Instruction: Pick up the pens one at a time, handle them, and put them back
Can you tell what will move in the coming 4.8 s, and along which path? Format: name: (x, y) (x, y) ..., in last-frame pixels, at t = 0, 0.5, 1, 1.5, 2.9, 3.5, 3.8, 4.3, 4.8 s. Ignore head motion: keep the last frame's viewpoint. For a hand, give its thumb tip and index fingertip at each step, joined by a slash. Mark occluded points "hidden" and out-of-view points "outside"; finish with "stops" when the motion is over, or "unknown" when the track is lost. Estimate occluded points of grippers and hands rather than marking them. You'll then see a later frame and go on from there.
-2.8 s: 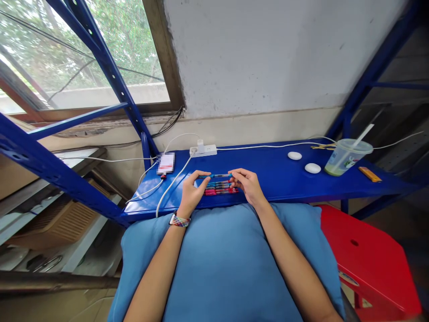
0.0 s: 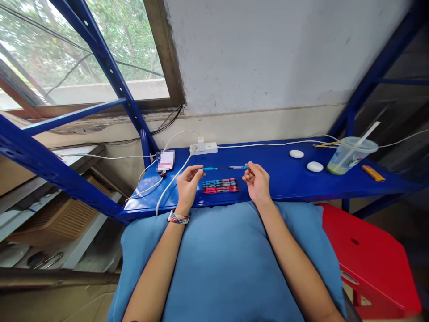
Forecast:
left hand: (203, 170)/(203, 167) (209, 173)/(209, 173) (205, 171)/(204, 183) (211, 175)/(208, 166) (210, 173)/(207, 171) stops
right hand: (248, 161)/(247, 166) (238, 166)/(239, 169) (236, 169)/(235, 170) (237, 166)/(237, 170) (241, 168)/(233, 165) (242, 167)/(237, 165) stops

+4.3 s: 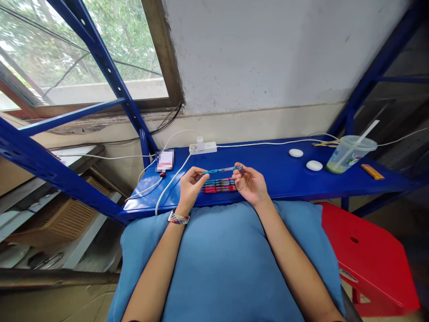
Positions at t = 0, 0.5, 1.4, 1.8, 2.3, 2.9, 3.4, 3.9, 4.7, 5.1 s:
blue gel pen: (222, 170) (222, 169) (223, 168) (219, 170) (217, 176) stops
pink-red pen with dark refill: (219, 191) (219, 191) (219, 191) (219, 191) (219, 191) (219, 191) (219, 191) (219, 191) (216, 194) (218, 177)
left hand: (210, 174)/(207, 174) (211, 174)/(207, 174) (211, 174)/(207, 174) (207, 173)/(206, 170) (204, 178)/(207, 176) (202, 172)/(205, 166) (204, 171)/(209, 168) (205, 172)/(209, 172) (206, 173)/(210, 174) (214, 175)/(216, 178)
right hand: (240, 167)/(236, 165) (242, 167)/(237, 163) (242, 164)/(233, 162) (234, 169)/(231, 167) (233, 177)/(227, 174) (237, 172)/(231, 166) (231, 173)/(225, 167) (228, 177)/(224, 178) (222, 198)/(221, 196) (224, 179)/(221, 180)

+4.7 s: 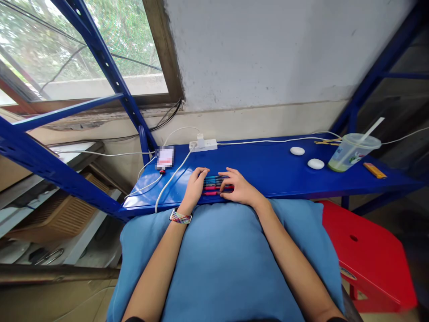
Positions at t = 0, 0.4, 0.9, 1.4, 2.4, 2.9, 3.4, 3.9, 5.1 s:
pink-red pen with dark refill: (216, 192) (218, 174) (219, 170) (219, 171) (219, 169) (220, 168) (221, 166) (223, 164) (221, 169)
left hand: (206, 170)/(210, 172) (214, 173)/(217, 176) (210, 171)/(212, 172) (207, 169)/(204, 182) (207, 166)/(206, 177) (207, 167)/(205, 166) (202, 165)/(202, 167) (201, 165)/(200, 165) (211, 171)/(209, 173)
right hand: (222, 196)/(221, 194) (224, 177)/(222, 178) (234, 165)/(232, 168) (232, 167)/(232, 167) (232, 168)/(231, 166) (235, 167)/(234, 165) (242, 163)/(240, 165) (245, 161)/(245, 164) (236, 165)/(234, 167)

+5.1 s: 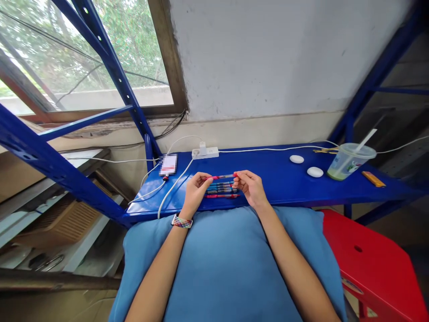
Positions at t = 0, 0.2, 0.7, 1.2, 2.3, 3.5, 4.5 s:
right hand: (237, 172)/(235, 175) (236, 173)/(234, 175) (236, 172)/(235, 175) (237, 171)/(237, 175) (238, 171)/(237, 173) (241, 173)/(239, 169) (244, 172)/(241, 167)

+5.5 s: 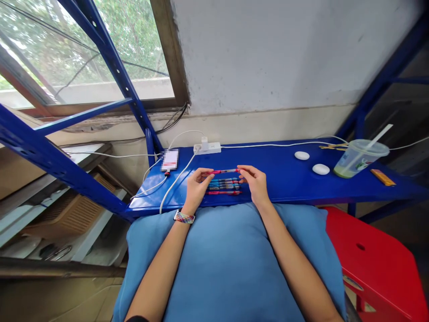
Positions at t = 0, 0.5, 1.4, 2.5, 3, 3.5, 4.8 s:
pink-red pen with dark refill: (225, 171) (222, 177) stops
red pen with red refill: (224, 192) (224, 192) (224, 192) (224, 192) (219, 195) (221, 179) (225, 175)
left hand: (215, 174)/(213, 172) (210, 177)/(210, 175) (206, 172)/(208, 170) (208, 172)/(214, 173) (209, 176)/(213, 176) (217, 175)/(219, 179) (218, 177)/(220, 174)
right hand: (240, 170)/(239, 167) (237, 177)/(232, 175) (238, 175)/(233, 169) (236, 177)/(229, 176) (225, 195)/(223, 195) (227, 179)/(226, 179) (237, 172)/(235, 172)

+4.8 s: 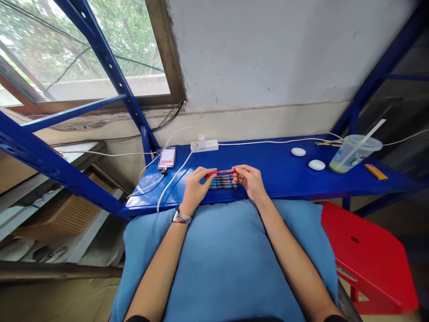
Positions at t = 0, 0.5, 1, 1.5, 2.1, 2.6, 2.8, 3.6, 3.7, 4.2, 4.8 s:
left hand: (216, 174)/(219, 171) (213, 172)/(215, 179) (213, 172)/(212, 173) (206, 168)/(208, 185) (206, 168)/(204, 166) (206, 169)/(204, 166) (206, 169)/(204, 167) (213, 173)/(211, 171) (211, 171)/(212, 176) (213, 173)/(212, 165) (214, 174)/(211, 163)
right hand: (235, 168)/(234, 169) (232, 170)/(231, 169) (235, 168)/(234, 167) (236, 168)/(235, 168) (244, 163)/(245, 167) (249, 161)/(249, 166) (249, 161)/(250, 166) (239, 165)/(240, 170) (239, 165)/(240, 170) (238, 165)/(239, 170) (236, 166)/(236, 170)

